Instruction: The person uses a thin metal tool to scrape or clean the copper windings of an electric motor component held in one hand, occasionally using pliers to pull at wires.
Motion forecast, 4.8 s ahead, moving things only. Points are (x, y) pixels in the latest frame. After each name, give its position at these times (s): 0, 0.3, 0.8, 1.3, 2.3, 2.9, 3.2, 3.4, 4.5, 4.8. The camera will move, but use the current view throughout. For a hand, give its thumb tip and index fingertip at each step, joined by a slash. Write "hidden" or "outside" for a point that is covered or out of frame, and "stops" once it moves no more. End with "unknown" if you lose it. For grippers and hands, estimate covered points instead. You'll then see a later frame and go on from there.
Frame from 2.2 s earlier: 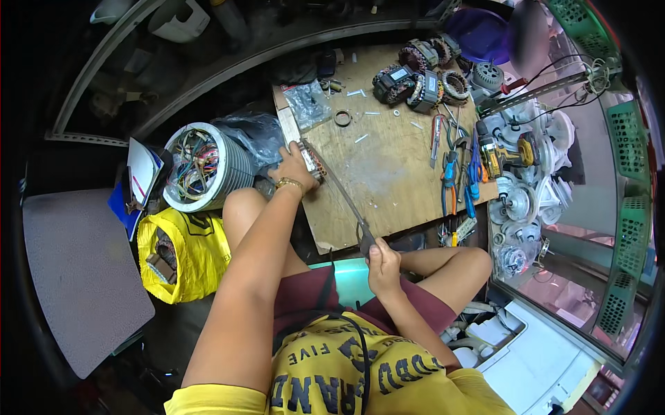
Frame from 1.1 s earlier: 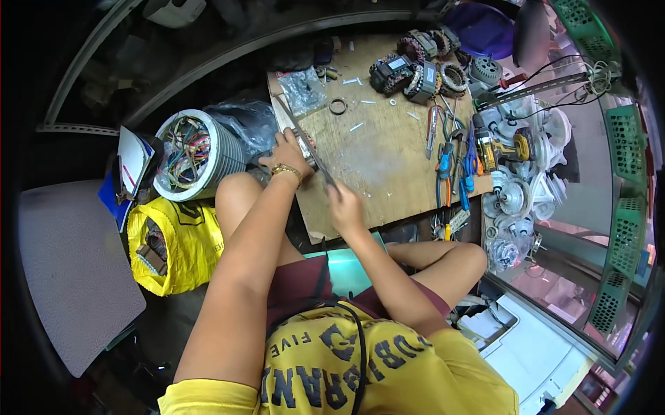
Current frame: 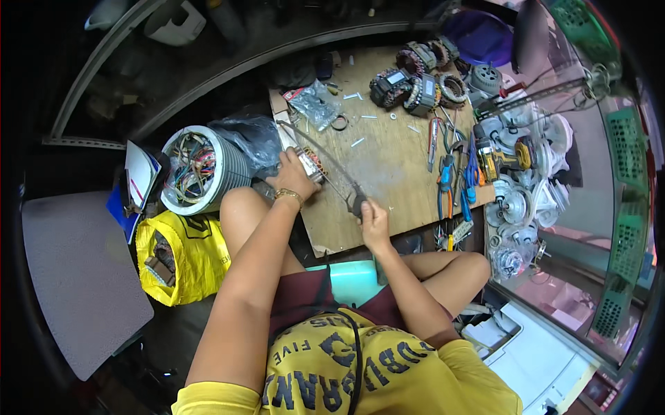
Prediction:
hacksaw with black handle: (327, 166) (307, 173) (305, 170) (311, 172) (322, 184) (322, 188) (302, 151) (298, 142) (306, 164) (331, 196)
motor stator with copper windings: (311, 166) (297, 170) (296, 172) (296, 171) (296, 169) (298, 169) stops
left hand: (319, 189)/(292, 152) (305, 192)/(283, 156) (303, 192)/(277, 152) (301, 194)/(278, 150) (299, 190)/(280, 149) (304, 192)/(277, 151) (309, 191)/(282, 153) (311, 188)/(287, 154) (309, 193)/(284, 153) (306, 194)/(281, 156)
right hand: (359, 203)/(355, 205) (330, 214)/(333, 208) (324, 201)/(323, 196) (329, 210)/(327, 206) (339, 219)/(339, 216) (350, 228)/(348, 226) (326, 195)/(326, 192) (317, 175)/(318, 173) (328, 205)/(330, 206) (360, 244)/(359, 244)

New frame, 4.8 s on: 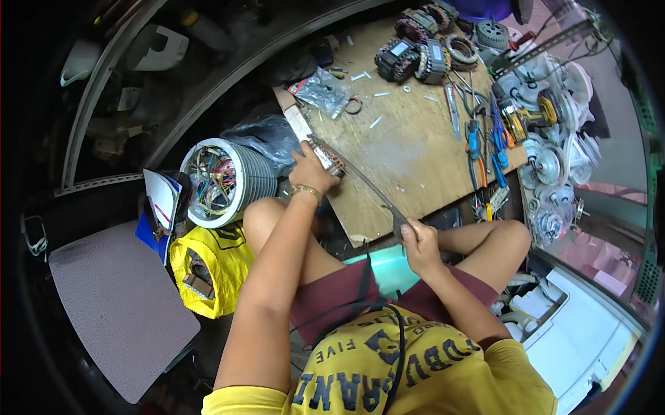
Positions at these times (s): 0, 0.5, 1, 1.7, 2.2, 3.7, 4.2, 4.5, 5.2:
hacksaw with black handle: (363, 181) (359, 178) (360, 180) (339, 152) (351, 172) (354, 176) (342, 166) (350, 145) (394, 116)
right hand: (400, 228)/(398, 227) (398, 222)/(393, 216) (397, 229)/(397, 229) (370, 188)/(369, 188) (386, 215)/(386, 212) (393, 222)/(391, 218) (374, 203)/(372, 202) (389, 169)/(388, 173) (411, 168)/(416, 162)

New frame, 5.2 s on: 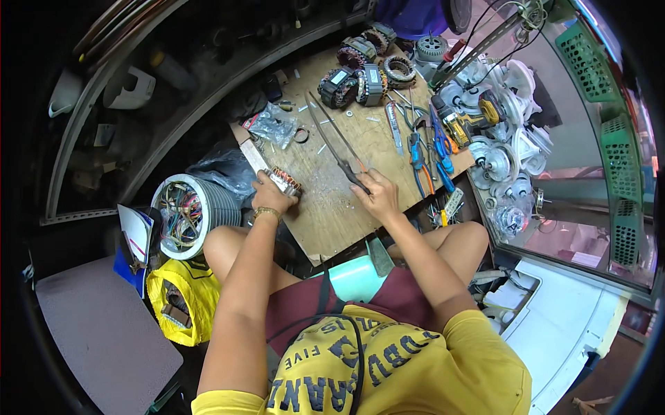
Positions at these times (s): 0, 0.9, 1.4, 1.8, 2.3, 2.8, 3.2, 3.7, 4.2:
long screwdriver with blue and black handle: (412, 139) (416, 158) (315, 181) (317, 163) (320, 150) (346, 152) (337, 220) (310, 201) (326, 191)
right hand: (353, 187)/(358, 180) (416, 182)/(425, 160) (353, 195)/(341, 179) (286, 179)/(290, 170) (345, 144)/(343, 135) (378, 156)/(374, 143) (365, 244)/(360, 225) (329, 217)/(328, 203) (341, 210)/(334, 191)

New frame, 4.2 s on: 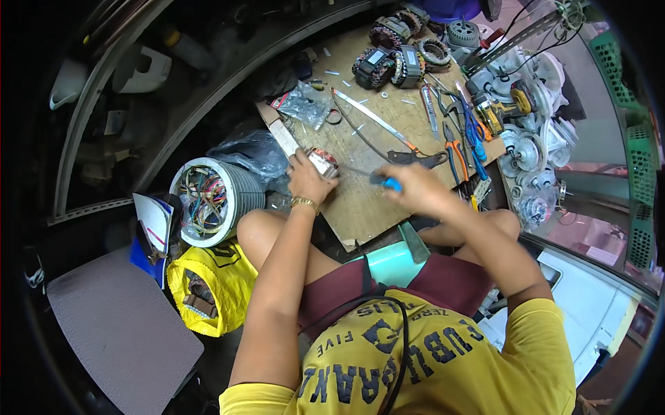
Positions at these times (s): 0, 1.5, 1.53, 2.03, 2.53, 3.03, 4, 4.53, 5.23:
long screwdriver with blue and black handle: (371, 176) (369, 187) (367, 186) (364, 143) (430, 153) (429, 129) stops
right hand: (386, 196)/(378, 176) (391, 214)/(381, 194) (390, 211)/(380, 192) (393, 146)/(391, 132) (435, 173)/(439, 162) (436, 146)/(442, 139) (406, 167)/(411, 152) (338, 169)/(339, 154) (333, 162)/(338, 156)

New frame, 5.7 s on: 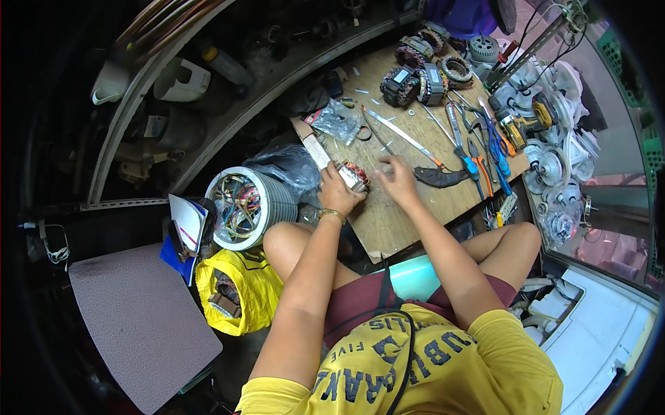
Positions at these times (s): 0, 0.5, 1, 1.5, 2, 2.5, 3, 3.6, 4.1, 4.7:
hacksaw with black handle: (403, 149) (403, 149) (403, 149) (404, 153) (404, 156) (392, 185) (403, 202) (388, 218) (385, 202) (381, 221)
motor stator with copper windings: (353, 177) (352, 178) (340, 194) (346, 183) (337, 184) (341, 181) (358, 199) (356, 209) (343, 184) (337, 184)
left hand: (363, 196)/(331, 162) (363, 196)/(330, 164) (359, 209)/(316, 194) (361, 197)/(324, 173) (350, 201)/(321, 170) (326, 170)/(320, 170) (336, 180)/(339, 186) (332, 190)/(336, 198) (319, 174)/(320, 180) (314, 170)/(311, 171)
right hand: (379, 174)/(384, 163) (455, 192)/(455, 171) (446, 193)/(447, 171) (447, 184)/(446, 171) (444, 198)/(444, 179) (408, 236)/(412, 228) (431, 247)/(432, 243) (425, 258)/(423, 257) (419, 244)/(416, 245) (410, 246)/(408, 245)

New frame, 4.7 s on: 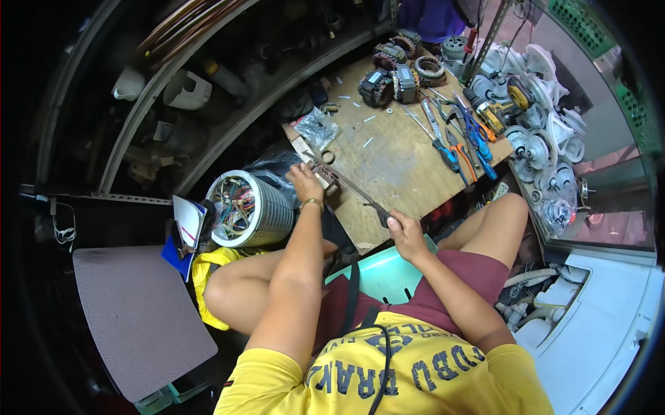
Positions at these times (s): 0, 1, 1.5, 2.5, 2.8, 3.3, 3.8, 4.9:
hacksaw with black handle: (350, 187) (357, 181) (353, 189) (356, 188) (351, 185) (318, 160) (311, 160) (344, 177)
right hand: (386, 219)/(388, 222) (394, 212)/(393, 218) (390, 220)/(393, 218) (390, 226)/(393, 220) (388, 223)/(389, 212) (347, 189)/(349, 181) (343, 184)/(345, 177) (386, 213)/(389, 210)

